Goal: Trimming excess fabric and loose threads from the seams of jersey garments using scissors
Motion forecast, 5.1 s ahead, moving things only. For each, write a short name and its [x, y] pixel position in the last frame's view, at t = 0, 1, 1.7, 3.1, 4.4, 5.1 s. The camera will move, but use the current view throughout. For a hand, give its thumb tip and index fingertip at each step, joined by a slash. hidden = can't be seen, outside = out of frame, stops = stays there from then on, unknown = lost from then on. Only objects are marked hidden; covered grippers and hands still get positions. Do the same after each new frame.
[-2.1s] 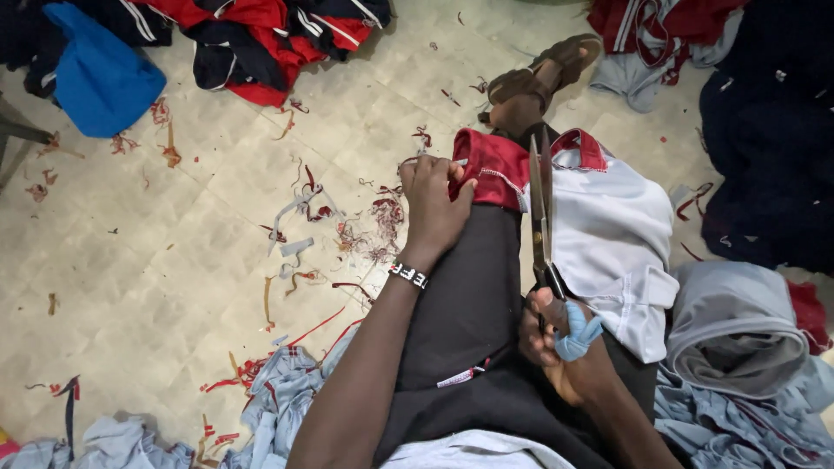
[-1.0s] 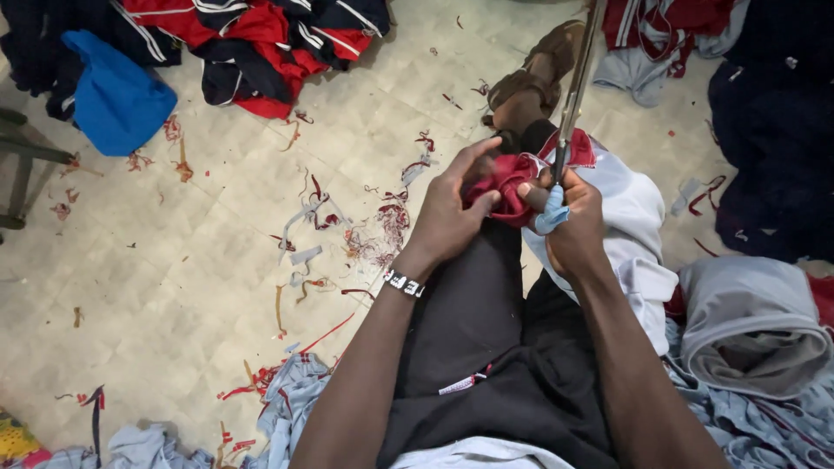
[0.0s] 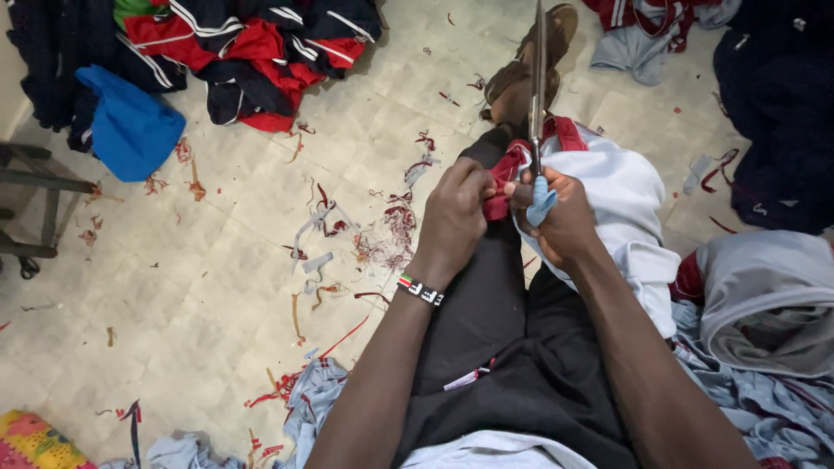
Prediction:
large metal scissors with black handles: [537, 117] [541, 112] [536, 114] [537, 123] [608, 206] [597, 231]
white jersey with red sleeves and collar: [606, 202] [608, 204] [607, 205] [573, 233] [582, 234] [582, 213]
left hand: [489, 187]/[495, 189] [463, 183]/[466, 150] [487, 196]/[486, 174] [473, 192]/[475, 188] [462, 187]/[469, 188] [488, 200]/[491, 197]
right hand: [509, 189]/[524, 186] [502, 183]/[523, 177] [505, 185]/[522, 177] [550, 201]/[563, 180] [702, 252]/[702, 229] [680, 281]/[678, 250]

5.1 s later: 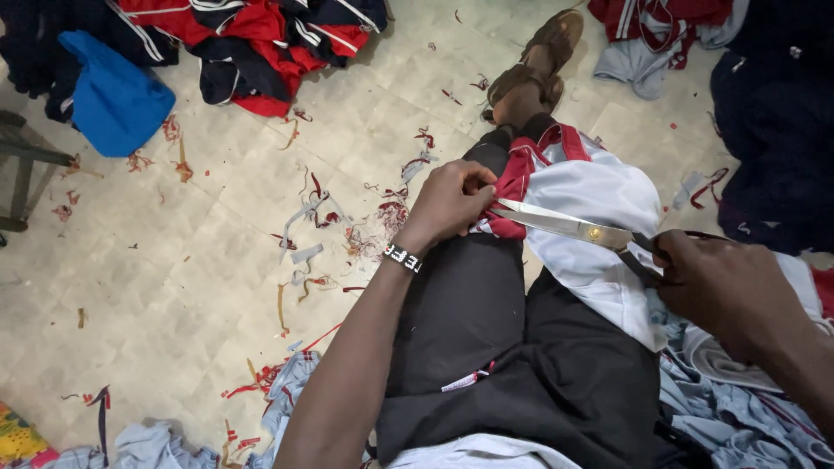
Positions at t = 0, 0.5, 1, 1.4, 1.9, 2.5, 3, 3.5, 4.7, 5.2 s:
large metal scissors with black handles: [593, 233] [593, 237] [585, 224] [575, 209] [516, 125] [544, 150] [573, 193] [567, 230] [567, 233] [567, 242]
white jersey with red sleeves and collar: [584, 214] [589, 214] [588, 203] [581, 232] [619, 206] [613, 190] [589, 186] [574, 194] stops
left hand: [491, 195]/[493, 193] [478, 187]/[482, 191] [474, 185]/[476, 187] [463, 183]/[467, 187] [359, 186]/[379, 205] [483, 155]/[486, 171] [471, 180]/[466, 152] [488, 203]/[466, 145] [501, 202]/[493, 160] [497, 218]/[476, 156]
right hand: [670, 287]/[670, 257] [667, 299]/[668, 262] [653, 280]/[660, 253] [638, 255]/[645, 241] [526, 200]/[528, 189] [514, 227]/[530, 214] [577, 267]/[607, 269] [582, 310]/[614, 301] [568, 318]/[616, 311] [572, 329]/[620, 314]

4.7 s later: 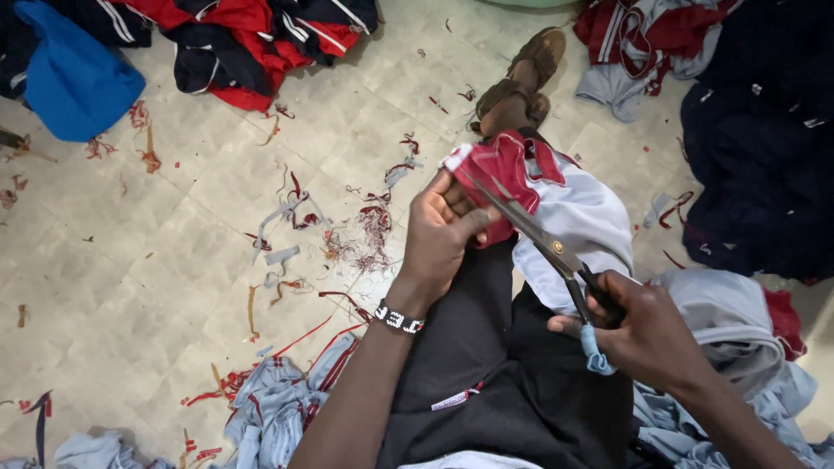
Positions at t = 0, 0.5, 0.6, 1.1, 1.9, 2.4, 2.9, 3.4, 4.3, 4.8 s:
large metal scissors with black handles: [554, 248] [554, 257] [553, 254] [547, 250] [555, 262] [553, 265] [551, 266] [554, 268] stops
left hand: [495, 216]/[488, 174] [490, 231]/[471, 169] [490, 232]/[475, 170] [503, 241]/[484, 175] [491, 224]/[489, 185] [505, 242]/[492, 194] [506, 247]/[498, 200] [505, 244]/[497, 205] [505, 244]/[500, 213] [510, 257]/[503, 213]
right hand: [553, 332]/[599, 326] [557, 343]/[603, 328] [557, 343]/[604, 330] [553, 341]/[594, 328] [559, 347]/[605, 339] [559, 354]/[607, 345] [558, 353]/[603, 344] [554, 356]/[609, 345] [565, 363]/[612, 352] [561, 361]/[608, 353]

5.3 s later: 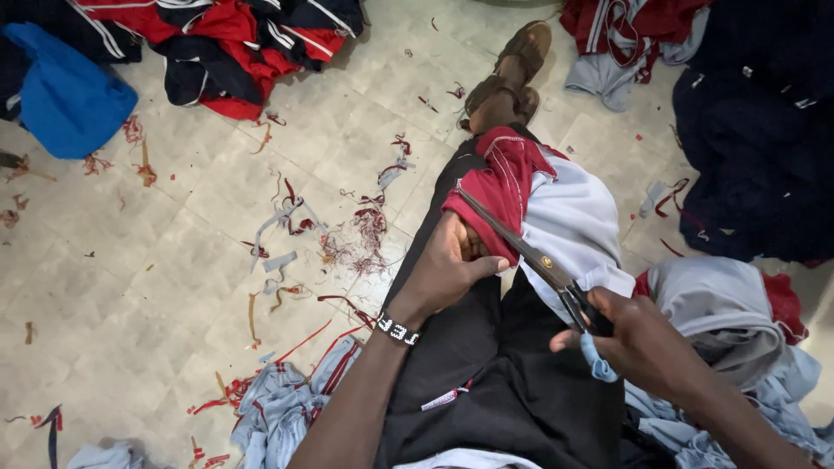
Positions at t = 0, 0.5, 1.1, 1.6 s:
large metal scissors with black handles: [545, 263] [562, 259] [569, 131] [582, 160]
white jersey with red sleeves and collar: [560, 211] [557, 210] [551, 256] [554, 231]
left hand: [501, 266]/[488, 230] [493, 269]/[490, 255] [504, 274]/[518, 235] [516, 270]/[524, 241]
right hand: [556, 351]/[589, 338] [569, 337]/[609, 334] [536, 214]/[555, 215] [556, 244]/[575, 240]

